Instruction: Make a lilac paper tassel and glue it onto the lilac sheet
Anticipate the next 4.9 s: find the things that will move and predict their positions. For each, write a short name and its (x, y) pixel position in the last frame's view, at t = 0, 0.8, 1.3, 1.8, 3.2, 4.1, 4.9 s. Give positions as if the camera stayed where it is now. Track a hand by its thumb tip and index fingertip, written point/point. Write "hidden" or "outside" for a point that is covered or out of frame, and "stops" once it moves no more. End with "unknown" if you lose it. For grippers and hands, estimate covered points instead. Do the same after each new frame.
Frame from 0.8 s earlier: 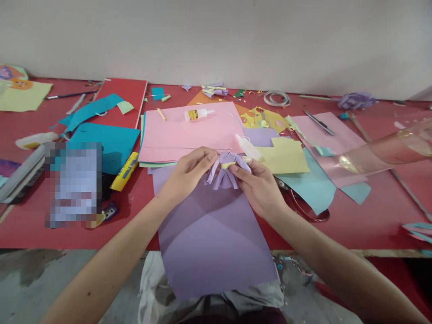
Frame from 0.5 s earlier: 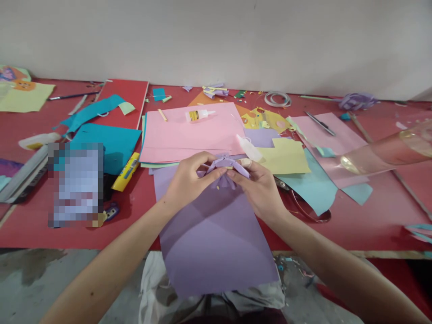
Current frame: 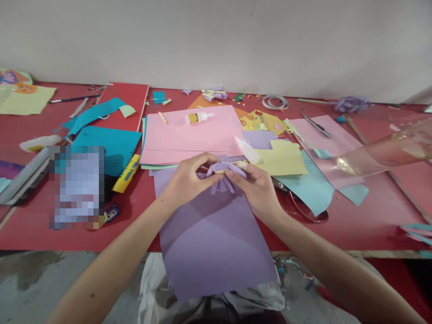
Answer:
lilac paper tassel: (224, 176) (212, 182) (207, 178) stops
notched pale yellow paper piece: (281, 160) (275, 159) (303, 142) (236, 155) (225, 136) (196, 137) (197, 135)
left hand: (225, 174)/(222, 168) (207, 163)/(212, 167) (204, 157)/(211, 159) (191, 140)/(201, 152) (210, 154)/(207, 131) (181, 145)/(182, 129) (215, 166)/(220, 158)
right hand: (224, 171)/(225, 172) (273, 156)/(272, 158) (321, 148)/(327, 139) (256, 141)/(258, 132) (239, 155)/(239, 143) (247, 170)/(242, 170) (221, 166)/(216, 161)

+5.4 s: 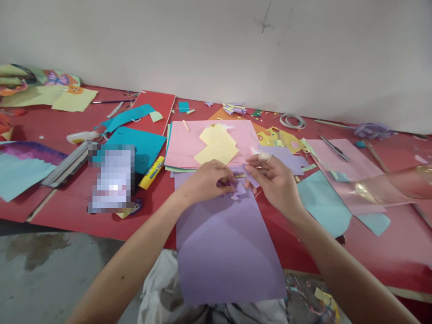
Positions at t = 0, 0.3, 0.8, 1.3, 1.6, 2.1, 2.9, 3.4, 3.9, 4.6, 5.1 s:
white glue bottle: (258, 154) (258, 154) (258, 154) (258, 154) (258, 154) (258, 154) (264, 163) (280, 152) (268, 161) (254, 172) (253, 175)
left hand: (234, 189)/(234, 186) (235, 183)/(228, 189) (224, 175)/(231, 174) (224, 174)/(230, 174) (222, 168)/(224, 168) (219, 164)/(219, 172) (220, 166)/(223, 167) (230, 201)/(232, 187) (232, 204)/(233, 184) (231, 205)/(235, 192) (231, 204)/(235, 192)
right hand: (244, 168)/(246, 165) (239, 179)/(235, 180) (231, 181)/(230, 184) (233, 182)/(230, 184) (233, 187)/(230, 185) (234, 189)/(230, 184) (258, 169)/(262, 160) (294, 149)/(286, 163) unknown

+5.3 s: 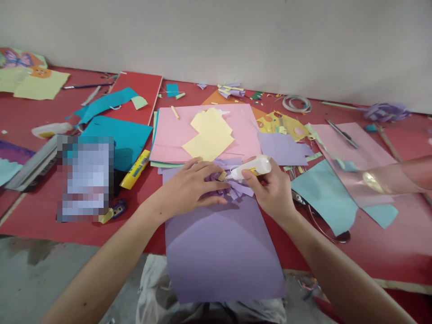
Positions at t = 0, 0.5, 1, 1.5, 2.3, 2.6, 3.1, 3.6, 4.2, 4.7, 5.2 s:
white glue bottle: (252, 167) (251, 168) (293, 143) (290, 145) stops
left hand: (225, 202)/(230, 188) (225, 202)/(230, 188) (225, 199)/(230, 188) (224, 199)/(229, 188) (223, 199)/(228, 188) (224, 199)/(229, 188) (225, 198)/(227, 183) (224, 189)/(224, 176) (225, 191)/(227, 176) (226, 192)/(225, 179) (226, 192)/(224, 175)
right hand: (241, 168)/(247, 169) (242, 169)/(249, 170) (275, 154)/(291, 141) (269, 151)/(288, 136) (280, 147)/(309, 130) (306, 140)/(335, 130) (244, 189)/(233, 189) (243, 176)/(229, 181) (242, 184)/(232, 191) (239, 186)/(226, 187) (237, 189)/(227, 189)

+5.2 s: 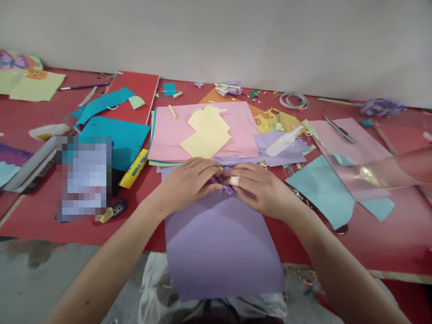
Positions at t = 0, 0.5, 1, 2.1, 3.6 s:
right hand: (235, 185)/(225, 186) (237, 183)/(222, 184) (234, 184)/(221, 184) (235, 180)/(223, 169) (240, 173)/(231, 168)

